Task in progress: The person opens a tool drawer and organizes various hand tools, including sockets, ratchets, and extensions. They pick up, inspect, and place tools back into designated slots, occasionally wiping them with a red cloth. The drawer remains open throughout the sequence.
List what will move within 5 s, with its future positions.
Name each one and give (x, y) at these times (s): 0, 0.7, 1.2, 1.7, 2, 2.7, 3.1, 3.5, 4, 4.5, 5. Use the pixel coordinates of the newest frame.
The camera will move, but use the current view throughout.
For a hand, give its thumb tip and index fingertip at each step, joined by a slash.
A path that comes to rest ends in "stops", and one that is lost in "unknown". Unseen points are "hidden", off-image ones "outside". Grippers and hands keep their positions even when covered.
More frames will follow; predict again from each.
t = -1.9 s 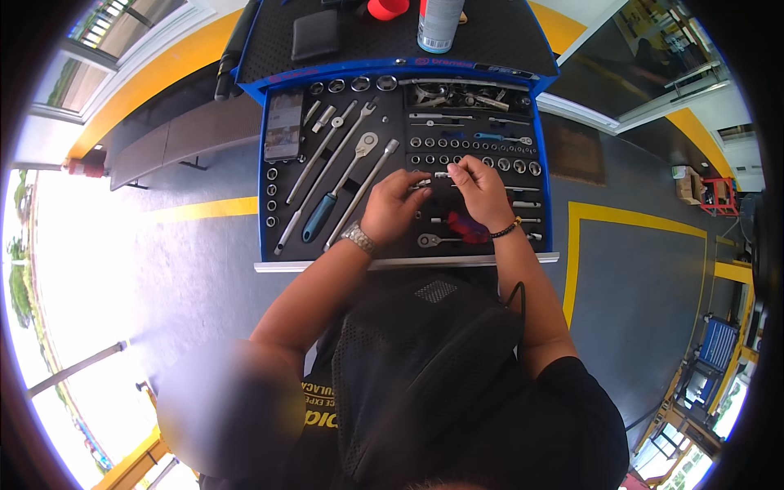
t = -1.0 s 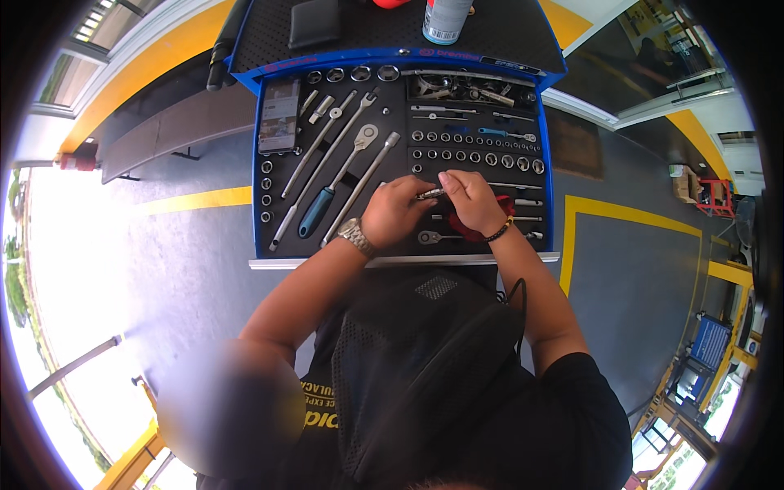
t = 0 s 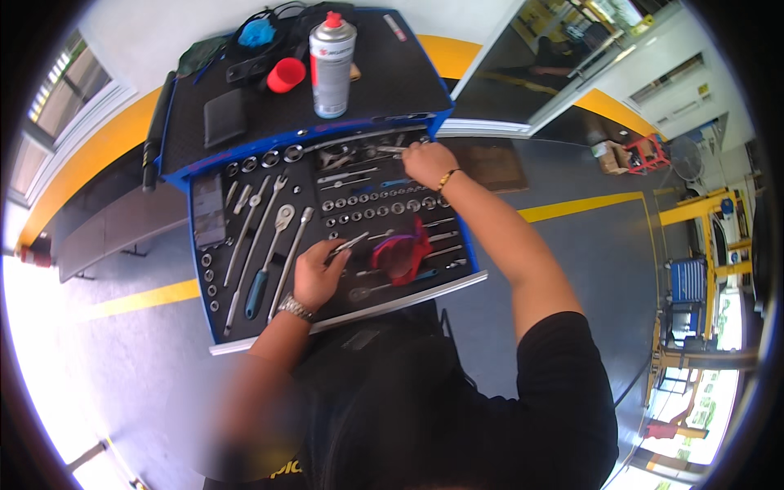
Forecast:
small chrome universal joint: (342, 247) (327, 236) (346, 241) (352, 249) (346, 243) (334, 231) (326, 224) (323, 231) (322, 233) (331, 230) (324, 228)
small chrome socket adapter: (358, 239) (328, 222) (352, 232) (356, 239) (342, 235) (311, 227) (300, 234) (299, 235) (299, 237) (305, 237) (298, 234)
thin chrome extension bar: (392, 149) (377, 200) (373, 207) (367, 208) (353, 200) (265, 223) (265, 250) (264, 246) stops
red cloth: (401, 254) (401, 254) (401, 254) (401, 254) (401, 254) (401, 254) (401, 254) (401, 254) (401, 254) (401, 254) (389, 265)
left hand: (347, 253)/(343, 244) (324, 241)/(332, 237) (340, 245)/(347, 249) (349, 255)/(350, 254) (347, 252)/(352, 251) (314, 230)/(313, 221) (315, 233)/(316, 223) (318, 237)/(317, 226) (328, 239)/(330, 229) (322, 238)/(323, 228) (320, 232)/(319, 225)
right hand: (412, 160)/(416, 159) (379, 202)/(362, 200) (377, 191)/(366, 216) (361, 200)/(357, 227) (350, 206)/(340, 231) (332, 241)/(335, 237) (341, 229)/(345, 244) (342, 228)/(348, 250) (338, 235)/(342, 250) (337, 234)/(334, 230) (405, 251)/(397, 234)

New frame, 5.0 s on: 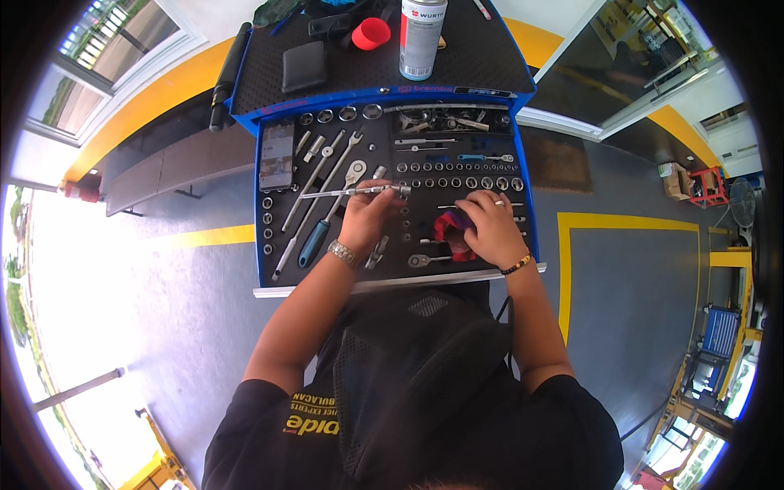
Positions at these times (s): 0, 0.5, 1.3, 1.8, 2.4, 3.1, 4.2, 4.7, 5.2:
thin chrome extension bar: (327, 194) (327, 193) (321, 190) (324, 181) (324, 182) (325, 186) (330, 185) (319, 186) (312, 200)
red cloth: (457, 233) (462, 159) (456, 158) stops
long chrome extension bar: (507, 228) (507, 228) (507, 228) (507, 228) (507, 228) hidden (472, 209) (452, 209) (446, 213)
left hand: (389, 192)/(388, 184) (391, 194)/(389, 184) (383, 191)/(382, 188) (373, 185)/(377, 189) (378, 187)/(380, 191) (391, 193)/(388, 193) (375, 186)/(379, 184) (375, 188)/(374, 185) (379, 192)/(374, 190)
right hand: (471, 226)/(465, 207) (499, 156)/(516, 141) (514, 178)/(517, 163) (485, 200)/(483, 194) (499, 191)/(500, 179) (466, 239)/(478, 230) (475, 209)/(472, 204) (454, 216)/(453, 209) (451, 220)/(450, 214)

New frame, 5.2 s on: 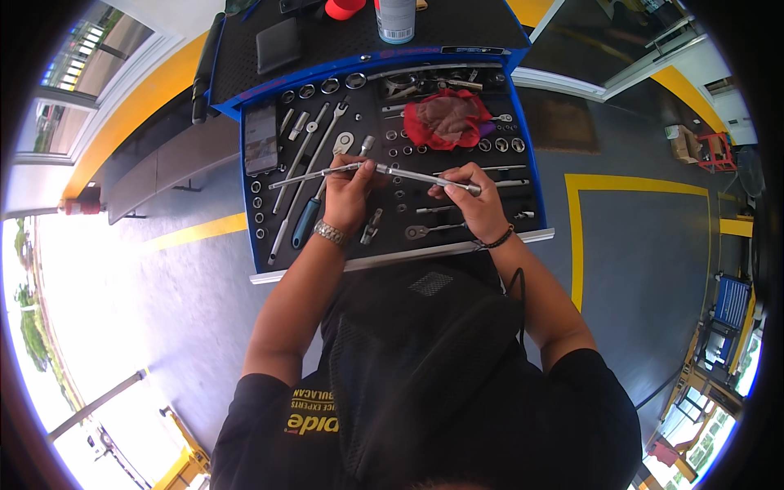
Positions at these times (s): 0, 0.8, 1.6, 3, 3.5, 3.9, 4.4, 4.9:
small chrome universal joint: (371, 167) (339, 162) (311, 173) (321, 175) (321, 179) (327, 180) (320, 179) (319, 177)
small chrome socket adapter: (347, 168) (323, 169) (296, 179) (307, 182) (305, 184) (307, 182) (302, 182) (301, 182)
thin chrome extension bar: (300, 179) (292, 194) (274, 206) (275, 214) (277, 201) (275, 185) (270, 191) (273, 192)
long chrome extension bar: (432, 179) (399, 176) (367, 183) (379, 180) (377, 182) (385, 178) (377, 174) (374, 172)
short chrome extension bar: (434, 209) (434, 209) (445, 180) (448, 184) (443, 187) (451, 179) (446, 171) (442, 169)
left hand: (369, 163)/(364, 162) (344, 159)/(349, 157) (306, 168)/(317, 170) (323, 171)/(324, 172) (325, 173)/(329, 171) (329, 174)/(332, 171) (322, 172)/(324, 170) (319, 171)/(323, 171)
right hand: (448, 186)/(447, 180) (448, 214)/(452, 189) (441, 185)/(442, 173) (441, 178)/(429, 175) (491, 184)/(494, 182) (527, 219)/(530, 205) (515, 220)/(531, 209) (529, 221)/(536, 214)

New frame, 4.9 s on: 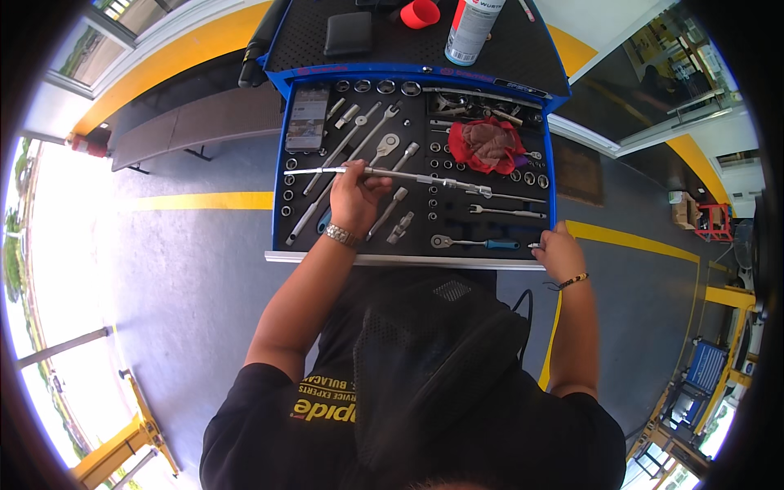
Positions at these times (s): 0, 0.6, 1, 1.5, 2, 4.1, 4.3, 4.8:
small chrome universal joint: (356, 169) (353, 168) (348, 165) (348, 165) (350, 165) (390, 156) (390, 153) (380, 143)
small chrome socket adapter: (338, 169) (336, 168) (332, 165) (331, 165) (330, 167) (375, 160) (377, 155) (366, 147)
thin chrome extension bar: (307, 171) (310, 170) (305, 170) (304, 171) (293, 177) (349, 173) (352, 167) (343, 162)
long chrome extension bar: (413, 176) (408, 180) (404, 180) (403, 181) (403, 182) (434, 165) (435, 162) (424, 155)
short chrome extension bar: (474, 189) (468, 194) (464, 198) (462, 199) (455, 201) (489, 177) (490, 175) (480, 175)
large chrome universal joint: (535, 246) (527, 235) (493, 207) (487, 207) (477, 211) (514, 187) (513, 186) (503, 183)
left hand: (358, 163)/(362, 164) (353, 161)/(358, 164) (347, 156)/(354, 161) (344, 156)/(352, 163) (354, 158)/(356, 162) (335, 183)/(329, 175) (332, 183)/(327, 177) (323, 161)/(300, 139)
right hand: (537, 254)/(545, 248) (524, 241)/(526, 233) (485, 214)/(474, 194) (468, 215)/(464, 194) (462, 213)/(468, 200) (525, 182)/(512, 177) (520, 181)/(513, 175) (504, 182)/(498, 176)

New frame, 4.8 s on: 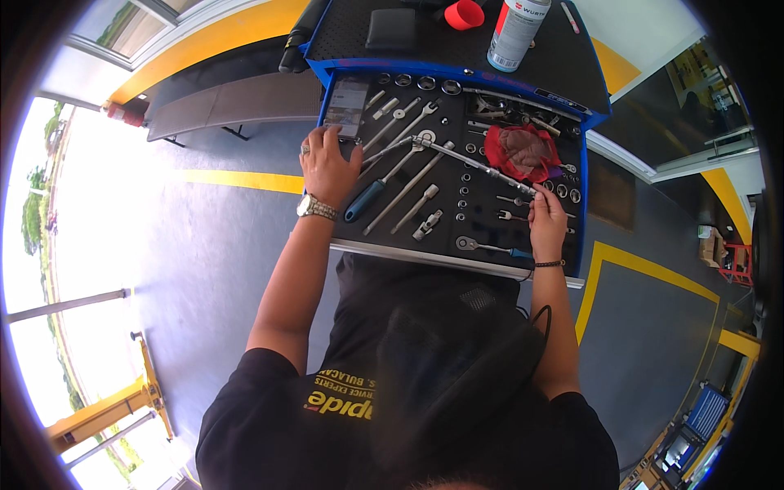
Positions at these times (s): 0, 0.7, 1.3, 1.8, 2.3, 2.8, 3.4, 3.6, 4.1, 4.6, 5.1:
thin chrome extension bar: (379, 154) (365, 151) (353, 148) (348, 150) (352, 150) (343, 152) hidden hidden hidden (378, 186) (379, 187)
left hand: (358, 150)/(337, 126) (407, 118)/(404, 98) (437, 113)/(439, 109) (437, 112)/(450, 110) (440, 122)/(438, 118) (402, 150)/(401, 138) (399, 152)/(402, 138) (397, 152)/(397, 131) (403, 157)/(401, 138) (402, 148)/(407, 138) (402, 151)/(413, 145)
right hand: (537, 193)/(532, 186) (531, 197)/(528, 190) (528, 198)/(526, 188) (527, 199)/(526, 190) (526, 200)/(526, 189) (527, 203)/(528, 190) (521, 201)/(527, 192) (518, 200)/(525, 192) (516, 200)/(523, 186) (521, 197)/(532, 185) (526, 195)/(537, 188)

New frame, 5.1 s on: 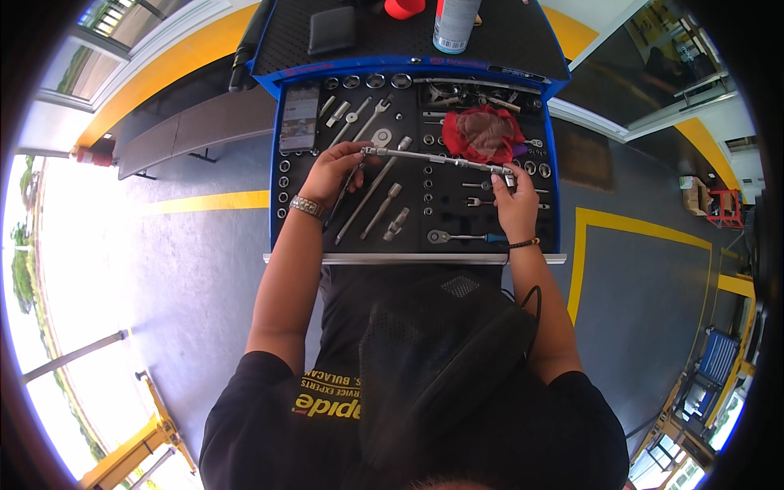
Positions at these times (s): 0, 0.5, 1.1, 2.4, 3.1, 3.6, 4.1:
small chrome universal joint: (370, 151) (369, 151) (362, 147) (367, 148) (373, 150) (376, 151) (388, 168)
large chrome universal joint: (508, 176) (508, 176) (505, 185) (503, 181) (518, 175) (523, 173) (527, 171)
right hand: (493, 177)/(503, 167) (493, 177)/(501, 169) (486, 181)/(497, 176) (494, 180)/(503, 167) (511, 172)/(508, 169) (521, 170)/(514, 168) (529, 169)/(522, 166)

